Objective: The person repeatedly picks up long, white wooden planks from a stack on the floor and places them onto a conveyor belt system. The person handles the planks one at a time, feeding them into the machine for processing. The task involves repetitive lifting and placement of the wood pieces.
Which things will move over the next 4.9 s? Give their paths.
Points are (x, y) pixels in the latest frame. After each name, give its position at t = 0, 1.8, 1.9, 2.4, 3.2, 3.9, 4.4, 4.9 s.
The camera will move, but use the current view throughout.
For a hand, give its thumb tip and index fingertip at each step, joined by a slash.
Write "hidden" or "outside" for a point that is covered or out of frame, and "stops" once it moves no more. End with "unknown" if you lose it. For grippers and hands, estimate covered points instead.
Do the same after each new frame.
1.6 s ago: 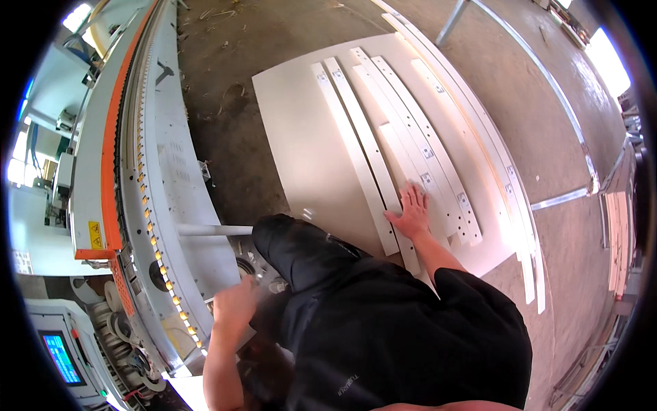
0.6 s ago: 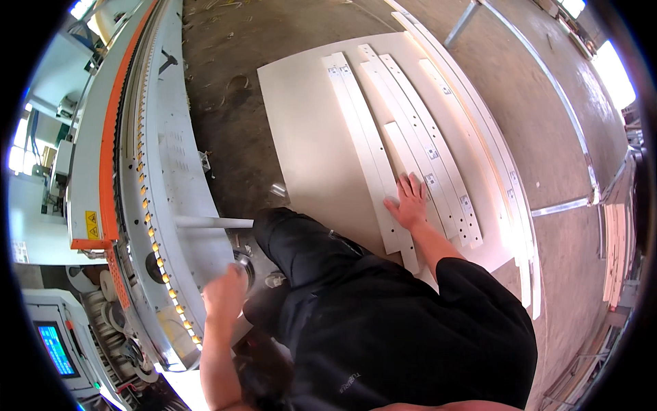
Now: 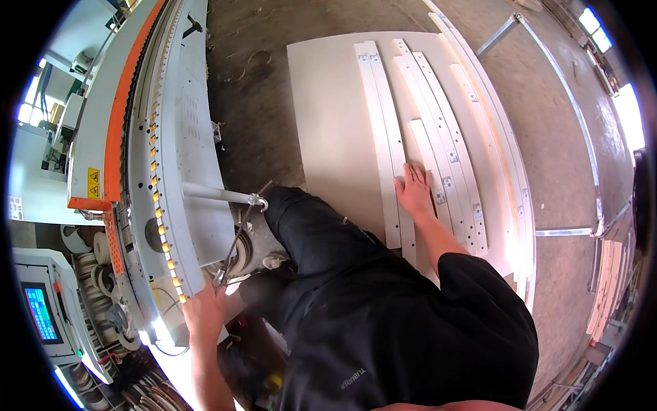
air blow gun with long metal nozzle: (222, 275) outside outside outside (214, 356) (130, 394) (123, 376) (115, 355)
left hand: (233, 295)/(220, 290) outside outside outside (229, 366)/(217, 362) (138, 381)/(143, 385) (129, 361)/(134, 363) (123, 341)/(127, 347)
right hand: (397, 182)/(407, 166) (356, 181)/(364, 183) (345, 176)/(359, 182) (339, 171)/(349, 174) (338, 191)/(334, 190) (328, 187)/(328, 186) (347, 190)/(347, 186) (349, 190)/(348, 185)

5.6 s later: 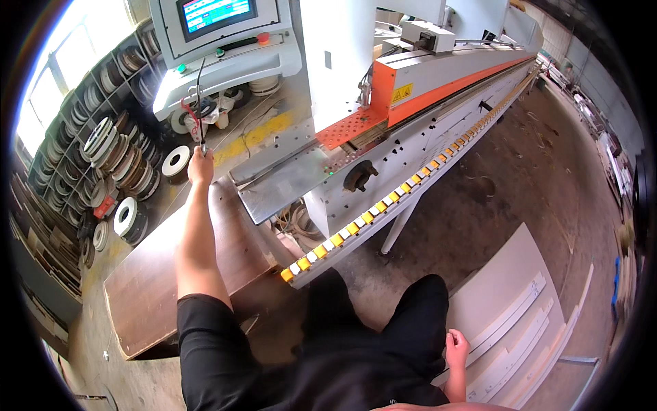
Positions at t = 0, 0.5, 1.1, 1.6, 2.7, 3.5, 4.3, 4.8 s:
air blow gun with long metal nozzle: (203, 147) (203, 153) (165, 135) (192, 119) (200, 126) stops
long white wooden plank: (506, 319) (506, 319) (506, 319) (506, 319) (527, 322) (526, 309) (521, 307) (520, 308)
left hand: (211, 151)/(203, 152) (212, 156)/(204, 158) (177, 134)/(177, 133) (198, 128)/(196, 127) (360, 225)/(369, 202) (376, 211)/(370, 194) (382, 205)/(371, 204) (375, 190)/(371, 194)
right hand: (449, 335)/(450, 332) (450, 335)/(451, 331) (450, 330)/(451, 326) (449, 350)/(452, 348) (468, 347)/(486, 344) (464, 331)/(479, 335) stops

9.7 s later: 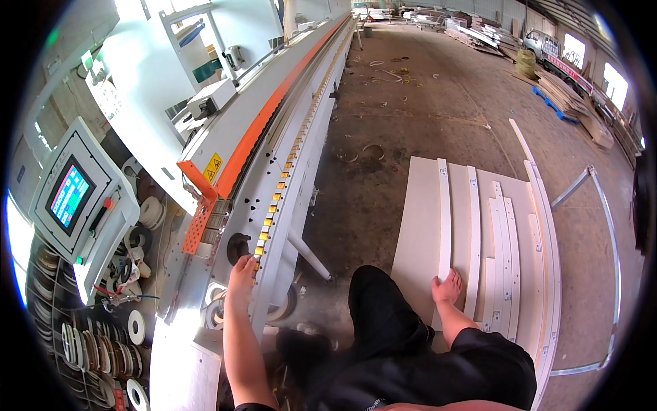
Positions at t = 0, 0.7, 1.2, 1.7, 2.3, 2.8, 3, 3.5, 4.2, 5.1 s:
long white wooden plank: (446, 234) (446, 234) (447, 234) (446, 233) (447, 234) (446, 234) (446, 234) (446, 234) hidden (433, 227)

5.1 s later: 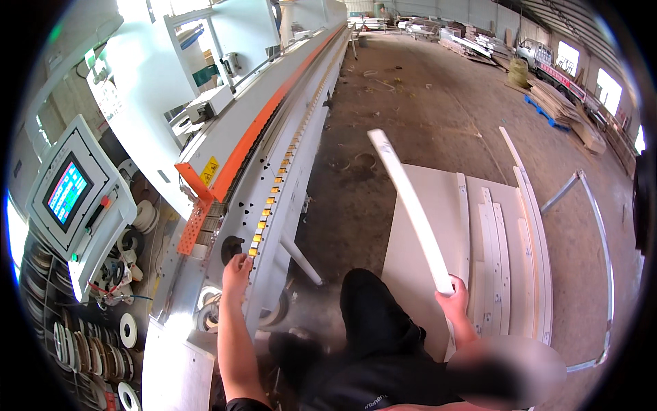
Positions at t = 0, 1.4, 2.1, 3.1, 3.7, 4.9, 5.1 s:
long white wooden plank: (424, 231) (182, 320) (170, 316) (185, 266) (186, 266) hidden hidden
left hand: (250, 257)/(249, 258) (188, 327)/(183, 318) (179, 297)/(178, 296) (188, 273)/(184, 270) (172, 322)/(170, 319) (185, 272)/(184, 276) (186, 270)/(184, 274)
right hand: (439, 292)/(450, 279) (344, 331)/(341, 320) (349, 323)/(349, 317) (352, 317)/(352, 311) (347, 320)/(347, 315) (362, 300)/(365, 299) (419, 288)/(424, 281)

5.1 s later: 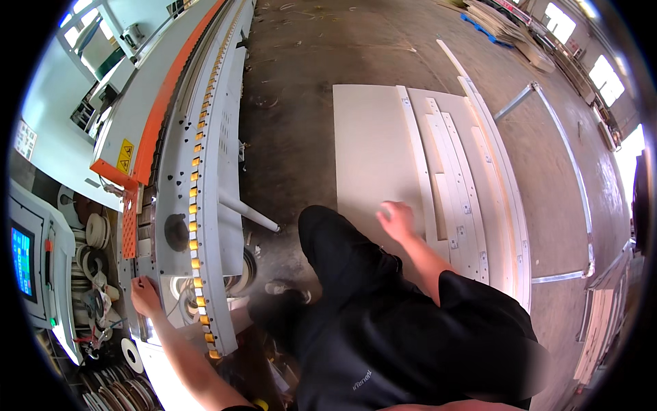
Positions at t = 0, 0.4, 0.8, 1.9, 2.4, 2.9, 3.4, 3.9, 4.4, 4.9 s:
long white wooden plank: (424, 177) (418, 177) (405, 171) (399, 166) (277, 341) (191, 348) (155, 344) (143, 339) stops
left hand: (141, 276)/(142, 281) (142, 277)/(143, 282) (143, 277)/(144, 282) (145, 278)/(146, 280) (273, 300)/(272, 294) (206, 349)/(198, 339) (172, 351)/(159, 343) (150, 304)/(147, 303) (145, 298)/(141, 299) (145, 296)/(140, 298)
right hand: (379, 213)/(383, 204) (413, 226)/(424, 211) (398, 218)/(410, 204) (417, 218)/(428, 202) (354, 250)/(341, 236) (300, 263)/(289, 241) (315, 272)/(320, 267) (315, 270)/(319, 266) (306, 270)/(311, 265) (304, 294)/(304, 287)

